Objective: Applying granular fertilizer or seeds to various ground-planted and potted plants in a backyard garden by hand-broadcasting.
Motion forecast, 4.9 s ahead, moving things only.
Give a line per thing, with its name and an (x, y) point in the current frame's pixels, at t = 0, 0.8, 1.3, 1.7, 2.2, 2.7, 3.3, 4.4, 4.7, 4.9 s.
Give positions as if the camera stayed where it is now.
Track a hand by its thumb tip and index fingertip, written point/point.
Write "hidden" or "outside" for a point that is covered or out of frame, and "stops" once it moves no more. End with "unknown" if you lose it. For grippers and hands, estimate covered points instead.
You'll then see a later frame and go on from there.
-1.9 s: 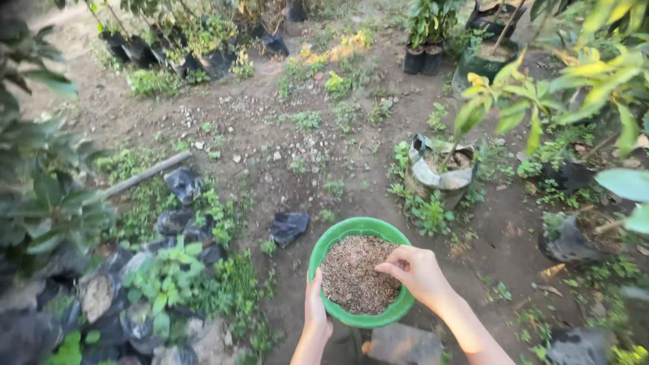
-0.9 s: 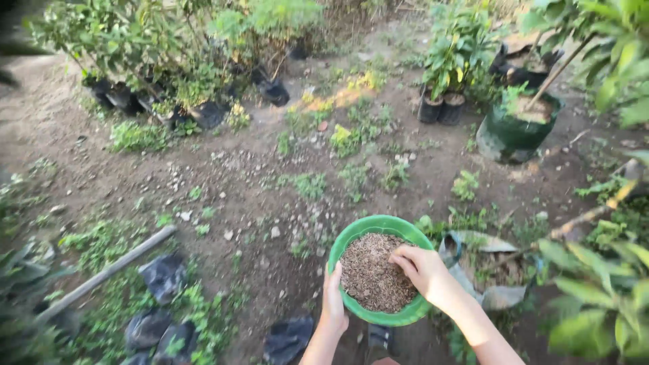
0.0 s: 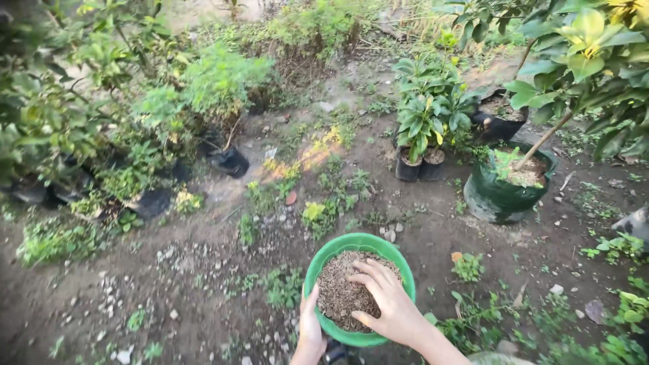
green plastic bowl of granules: (359, 289) (365, 182) (378, 105) (361, 84) (329, 42) (316, 32) (313, 17) (249, 42) (234, 43) (229, 46)
left hand: (316, 287)/(318, 273) (334, 173)/(337, 173) (351, 98)/(350, 102) (337, 80)/(337, 82) (308, 38)/(306, 43) (296, 29)/(294, 34) (295, 17)/(295, 21) (238, 43)/(234, 50) (225, 43)/(221, 51) (221, 46)/(216, 53)
right hand: (355, 317)/(351, 279) (357, 177)/(349, 157) (378, 72)/(370, 63) (359, 57)/(361, 57) (323, 13)/(325, 16) (311, 4)/(309, 6) (307, 10)/(301, 4) (249, 8)/(249, 13) (243, 15)/(241, 18) (239, 15)/(236, 18)

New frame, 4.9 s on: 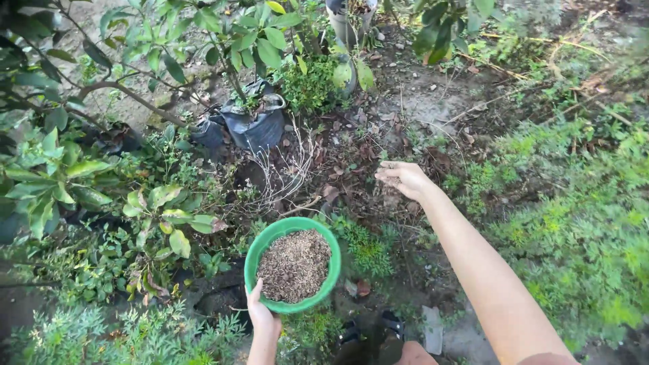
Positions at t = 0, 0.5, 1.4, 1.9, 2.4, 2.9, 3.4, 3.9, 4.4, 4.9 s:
green plastic bowl of granules: (292, 265) (287, 262) (332, 250) (430, 246) (489, 267) (403, 240) (354, 214) (368, 211) (444, 224) (491, 252)
left hand: (260, 282)/(253, 270) (257, 283)/(249, 274) (292, 263)/(299, 256) (382, 238)/(392, 234) (452, 238)/(451, 237) (374, 223)/(370, 224) (319, 217)/(322, 217) (332, 210)/(334, 214) (404, 206)/(406, 202) (457, 220)/(460, 219)
right hand: (387, 169)/(381, 164) (372, 157)/(364, 151) (377, 165)/(366, 160) (436, 265)/(426, 228) (525, 255)/(523, 245) (535, 206)/(524, 199) (495, 179)/(490, 177) (527, 186)/(519, 181) (500, 207)/(491, 197) (489, 265)/(512, 241)

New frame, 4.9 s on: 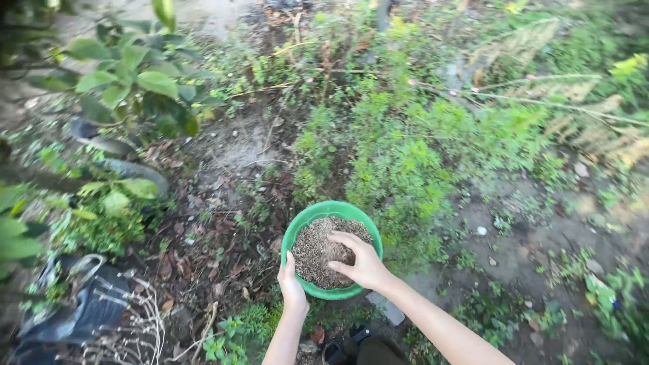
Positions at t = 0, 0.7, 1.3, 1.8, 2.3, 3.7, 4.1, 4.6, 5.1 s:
green plastic bowl of granules: (332, 249) (374, 258) (307, 235) (303, 223) (312, 221) (274, 205) (308, 192) (327, 197) (325, 200)
left hand: (288, 253)/(295, 244) (335, 246)/(338, 243) (270, 239)/(272, 236) (269, 236)/(274, 229) (279, 234)/(284, 229) (238, 212)/(246, 211) (273, 191)/(277, 191) (289, 195)/(293, 194) (299, 204)/(293, 198)
right hand: (329, 269)/(329, 235) (378, 260)/(377, 246) (406, 166)/(409, 181) (438, 137)/(433, 133) (413, 183)/(409, 189) (388, 114)/(380, 110) (344, 151)/(342, 150) (330, 172)/(315, 174) (331, 191)/(315, 189)

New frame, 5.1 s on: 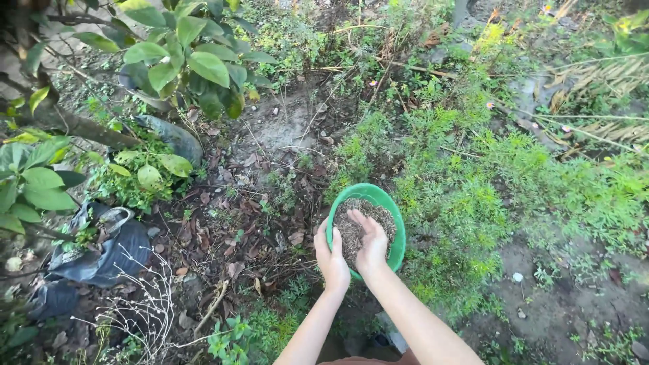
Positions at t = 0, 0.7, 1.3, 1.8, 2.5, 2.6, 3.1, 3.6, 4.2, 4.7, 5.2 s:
green plastic bowl of granules: (365, 231) (349, 250) (266, 240) (227, 240) (223, 242) (224, 241) (235, 234) (274, 211) (354, 187) (465, 245) (600, 356)
left hand: (335, 230)/(330, 219) (311, 248)/(312, 243) (228, 256)/(228, 251) (190, 264)/(195, 262) (187, 268)/(194, 263) (186, 266)/(193, 261) (198, 256)/(203, 250) (235, 222)/(240, 217) (315, 184)/(319, 180) (431, 222)/(429, 217) (572, 323)/(556, 306)
right hand: (371, 218)/(354, 210) (372, 222)/(361, 222) (314, 136)/(308, 140) (277, 121)/(270, 120) (274, 111)/(268, 102) (283, 112)/(277, 105) (320, 108)/(314, 107) (383, 78)/(379, 71) (368, 154)/(363, 153) (480, 229)/(461, 216) (588, 332)/(574, 312)

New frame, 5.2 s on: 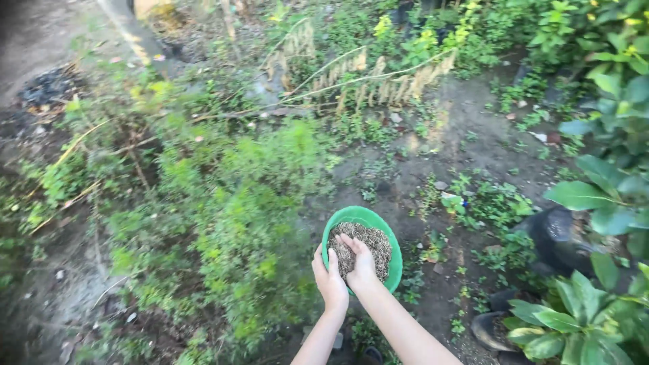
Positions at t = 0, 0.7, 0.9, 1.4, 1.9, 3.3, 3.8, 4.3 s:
green plastic bowl of granules: (362, 251) (411, 189) (403, 153) (332, 77) (236, 121) (260, 204) (245, 177) (250, 189)
left hand: (331, 250)/(324, 244) (377, 182)/(377, 180) (370, 146)/(372, 146) (305, 79)/(305, 83) (231, 136)/(224, 151) (282, 224)/(273, 232) (253, 200)/(248, 207) (257, 214)/(251, 223)
right hand: (356, 239)/(341, 234) (412, 183)/(405, 183) (405, 146)/(401, 147) (347, 48)/(352, 54) (251, 46)/(255, 48) (240, 127)/(250, 128) (265, 99)/(260, 106) (255, 114)/(247, 119)

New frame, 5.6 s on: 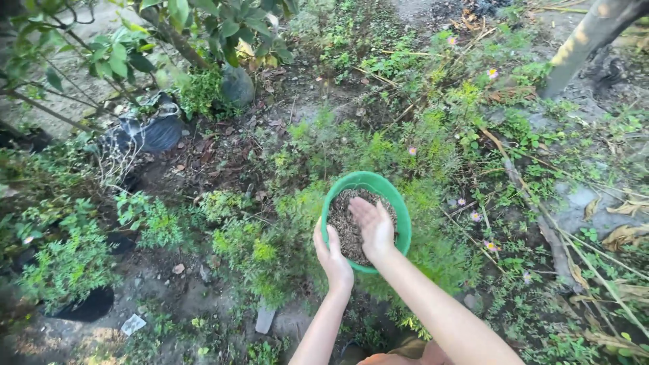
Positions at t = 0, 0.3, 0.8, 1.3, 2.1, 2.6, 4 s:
green plastic bowl of granules: (366, 221) (397, 208) (388, 178) (353, 180) (332, 194) (315, 204) (330, 206)
left hand: (329, 228)/(325, 218) (366, 210)/(357, 202) (357, 180)/(355, 180) (327, 187)/(319, 189) (305, 208)/(301, 207) (289, 223)/(284, 224) (304, 227)/(301, 223)
right hand: (380, 201)/(355, 198) (394, 199)/(375, 192) (426, 118)/(427, 128) (439, 94)/(432, 92) (402, 105)/(395, 109) (376, 64)/(367, 64) (379, 84)/(373, 81)

